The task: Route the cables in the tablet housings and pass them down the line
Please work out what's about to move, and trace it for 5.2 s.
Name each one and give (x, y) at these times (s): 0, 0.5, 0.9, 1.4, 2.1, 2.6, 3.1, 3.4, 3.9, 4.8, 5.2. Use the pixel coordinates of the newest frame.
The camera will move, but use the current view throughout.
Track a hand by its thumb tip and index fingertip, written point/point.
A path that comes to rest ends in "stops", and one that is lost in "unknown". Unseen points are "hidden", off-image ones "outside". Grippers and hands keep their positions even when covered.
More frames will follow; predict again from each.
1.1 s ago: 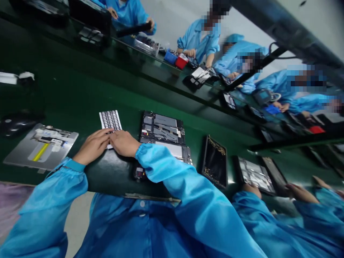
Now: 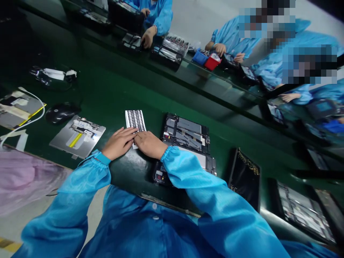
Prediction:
left hand: (133, 141)/(140, 135) (143, 148)/(148, 142) (172, 184)/(172, 182) (174, 185)/(175, 184) (178, 185)/(177, 185) stops
right hand: (135, 142)/(136, 142) (198, 188)/(196, 189) (184, 189)/(180, 188) (190, 191)/(186, 190) (182, 187)/(180, 187) (187, 190)/(184, 186) (186, 188)/(184, 186) (186, 188)/(184, 186) (186, 195)/(185, 182) (186, 191)/(183, 186) (186, 194)/(184, 186)

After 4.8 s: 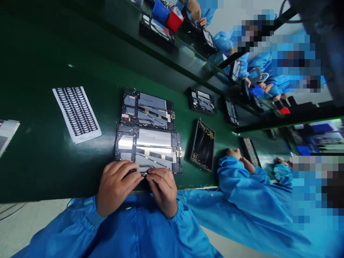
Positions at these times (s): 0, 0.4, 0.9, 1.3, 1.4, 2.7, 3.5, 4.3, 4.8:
left hand: (140, 175)/(140, 176) (140, 176)/(141, 176) (125, 178)/(128, 179) (75, 143)/(83, 133) (72, 138)/(81, 128) (166, 180)/(168, 178) (168, 173)/(168, 174) stops
right hand: (150, 180)/(146, 176) (151, 183)/(147, 177) (145, 186)/(143, 175) (131, 172)/(125, 165) (114, 161)/(111, 158) (177, 178)/(174, 177) (172, 175)/(168, 171) (176, 174)/(174, 172) (177, 174)/(174, 172)

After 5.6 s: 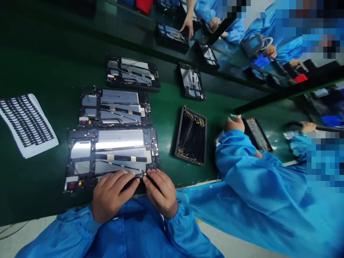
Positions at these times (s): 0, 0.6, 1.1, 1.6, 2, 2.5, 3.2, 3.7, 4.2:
open black tablet housing: (112, 156) (112, 156) (112, 156) (112, 156) (114, 157) (112, 110) (104, 113) stops
open black tablet housing: (133, 73) (133, 73) (133, 73) (133, 73) (133, 73) (133, 73) (78, 65) (126, 170) (119, 171)
left hand: (132, 183)/(139, 181) (134, 184)/(135, 182) (136, 180)/(136, 179) (135, 185)/(140, 181) (90, 182)/(66, 159) (77, 124)/(65, 101) (44, 59)/(37, 53) (60, 212)/(46, 187) (65, 200)/(65, 179)
right hand: (148, 186)/(143, 178) (148, 183)/(146, 178) (147, 180)/(143, 177) (146, 187)/(141, 181) (146, 179)/(152, 161) (141, 134)/(148, 116) (105, 64)/(109, 65) (166, 173)/(167, 157) unknown

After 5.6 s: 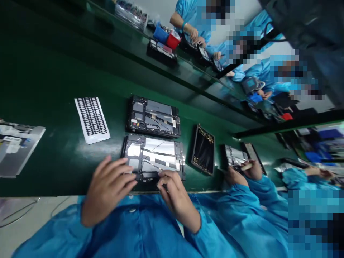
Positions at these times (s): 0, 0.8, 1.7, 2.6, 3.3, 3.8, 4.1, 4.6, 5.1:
left hand: (129, 177)/(133, 174) (146, 182)/(148, 182) (150, 180)/(150, 182) (149, 180)/(150, 182) (96, 142)/(102, 130) (94, 139)/(100, 128) (96, 136)/(98, 125) (171, 183)/(172, 183) (171, 178)/(172, 180)
right hand: (162, 186)/(158, 186) (153, 183)/(148, 181) (155, 183)/(154, 179) (156, 183)/(153, 182) (122, 157)/(119, 154) (102, 132)/(103, 133) (134, 133)/(131, 138) (180, 183)/(177, 182) (176, 182)/(172, 178)

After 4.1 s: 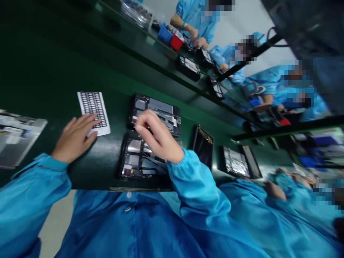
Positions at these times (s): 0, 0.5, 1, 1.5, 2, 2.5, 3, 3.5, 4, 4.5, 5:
left hand: (98, 132)/(101, 121) (171, 181)/(172, 181) (171, 176)/(172, 178) (172, 176)/(172, 178) (173, 176)/(173, 178) (174, 176)/(174, 179) (174, 176)/(174, 180) (173, 176)/(173, 180) (175, 176)/(174, 178) stops
right hand: (137, 129)/(134, 134) (180, 181)/(176, 180) (176, 180)/(172, 176) (175, 180)/(172, 176) (179, 180)/(178, 177) (179, 179)/(178, 178) (179, 180)/(178, 179) (179, 181)/(178, 178) (175, 188)/(176, 178) (181, 184)/(181, 177) (180, 180)/(178, 177)

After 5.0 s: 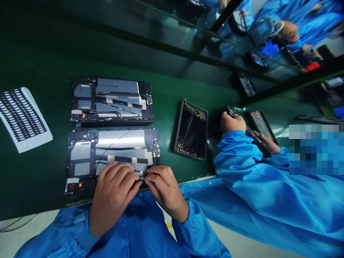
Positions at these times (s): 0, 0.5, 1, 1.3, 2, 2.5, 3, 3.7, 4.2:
open black tablet housing: (112, 159) (112, 159) (114, 164) (107, 115) (91, 105) stops
left hand: (138, 180)/(138, 180) (127, 187)/(130, 182) (83, 187)/(61, 165) (69, 145)/(35, 112) (18, 156)/(25, 135) (21, 153)/(26, 132) (92, 198)/(96, 187) (98, 192)/(104, 190) (100, 190)/(104, 190)
right hand: (148, 182)/(144, 180) (157, 182)/(155, 176) (155, 177)/(160, 159) (154, 137)/(161, 119) (26, 154)/(21, 157) (9, 146)/(13, 150) (115, 196)/(108, 197) (109, 189)/(105, 190) (112, 190)/(107, 189)

